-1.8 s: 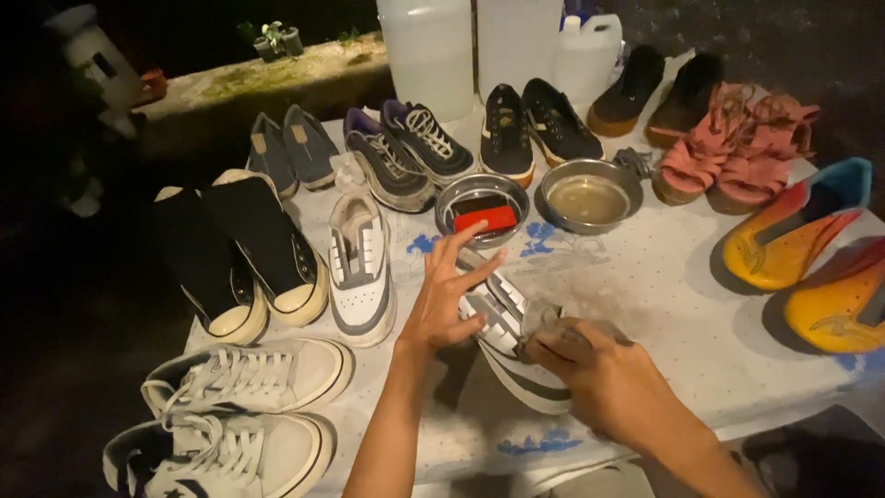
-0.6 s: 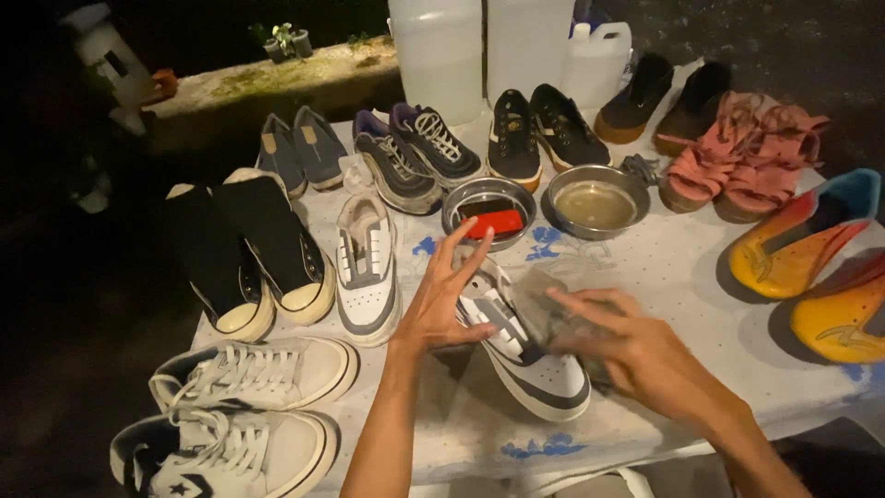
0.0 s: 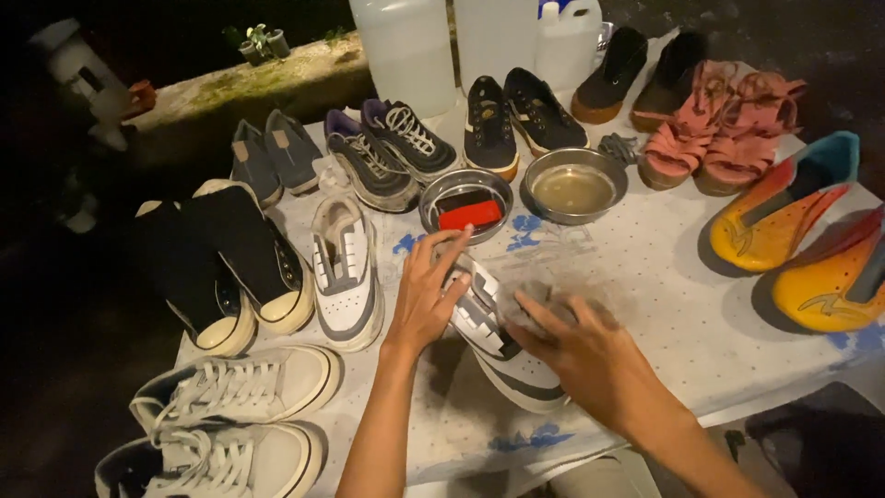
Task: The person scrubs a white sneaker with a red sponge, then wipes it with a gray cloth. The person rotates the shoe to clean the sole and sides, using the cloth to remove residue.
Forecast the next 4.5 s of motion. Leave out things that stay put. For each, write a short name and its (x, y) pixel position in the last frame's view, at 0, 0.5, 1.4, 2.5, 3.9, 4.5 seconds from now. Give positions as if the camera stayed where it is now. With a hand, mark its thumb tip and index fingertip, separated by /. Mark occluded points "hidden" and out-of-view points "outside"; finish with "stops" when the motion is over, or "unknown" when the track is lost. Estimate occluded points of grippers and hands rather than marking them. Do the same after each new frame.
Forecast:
gray cloth: (542, 310) (558, 328) (596, 355) (571, 334) (597, 359) (585, 363)
left hand: (466, 273)/(468, 226) (441, 260)/(438, 211) (438, 259)/(432, 210) (437, 262)/(431, 209) stops
right hand: (575, 347)/(512, 326) (540, 354)/(518, 322) (601, 374)/(574, 345) (548, 397)/(524, 361) (605, 368)/(595, 342) (601, 378)/(579, 352)

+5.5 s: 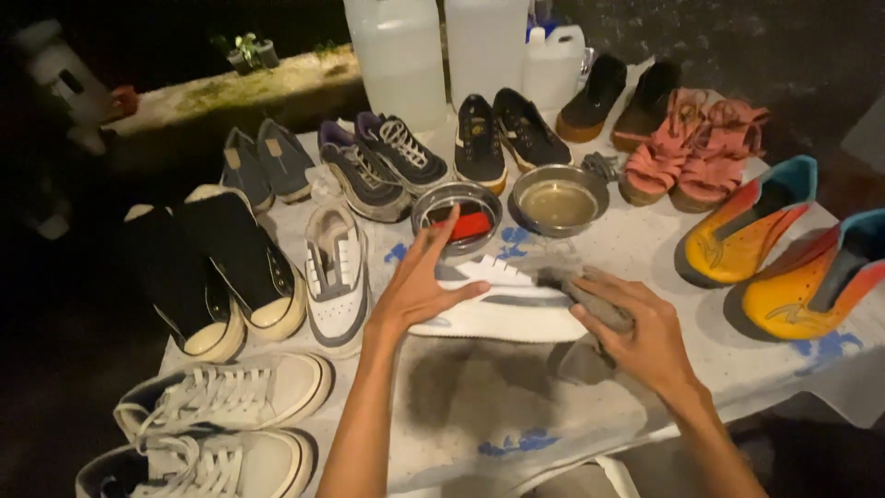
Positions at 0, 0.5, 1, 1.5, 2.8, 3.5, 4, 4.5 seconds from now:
white and gray sneaker: (498, 302) (486, 309) (478, 302) (491, 322) (473, 247) (441, 220) (438, 214) (474, 232)
gray cloth: (589, 321) (573, 300) (543, 280) (573, 295) (537, 368) (510, 386) (511, 298) (517, 215)
left hand: (495, 289)/(457, 206) (462, 262)/(445, 210) (460, 258)/(464, 213) (509, 278)/(532, 241) (424, 281)/(376, 180) (393, 261)/(309, 185) (409, 318)/(307, 220) (475, 294)/(444, 241)
right hand: (579, 303)/(577, 275) (544, 332)/(529, 301) (537, 329)/(532, 296) (560, 315)/(558, 285) (610, 359)/(573, 335) (546, 364)/(534, 354) (488, 319)/(471, 294) (495, 266)/(516, 180)

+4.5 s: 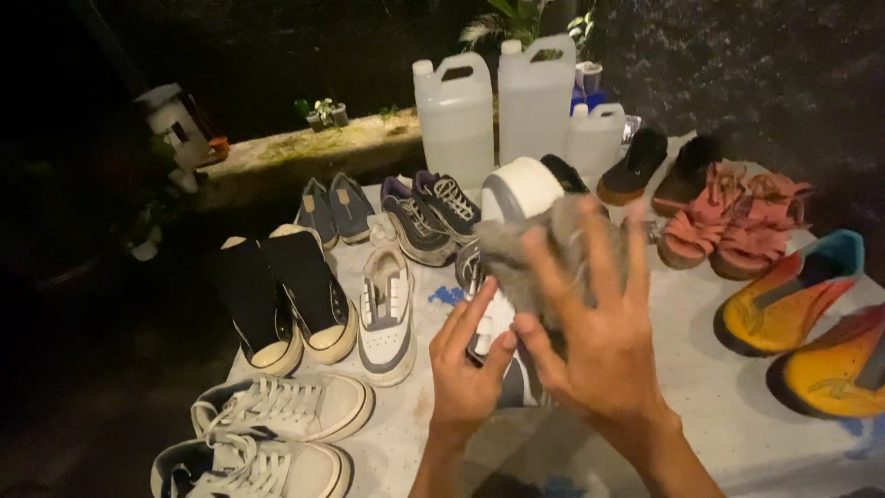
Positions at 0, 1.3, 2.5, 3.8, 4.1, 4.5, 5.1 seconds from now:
white and gray sneaker: (512, 277) (477, 262) (533, 295) (434, 322) (438, 334) (425, 337) (433, 348)
gray cloth: (546, 263) (544, 381) (621, 348) (472, 342) (523, 378) (464, 340) (552, 377)
left hand: (509, 331)/(486, 283) (448, 278)/(433, 241) (405, 325)/(467, 261) (369, 300)/(431, 234) (327, 309)/(387, 236) (330, 306)/(389, 232) (347, 334)/(382, 275)
right hand: (527, 304)/(546, 235) (567, 387)/(549, 390) (576, 382)/(592, 370) (457, 402)/(439, 356) (555, 434)/(528, 406) (447, 379)/(436, 325) (530, 453)/(516, 409)

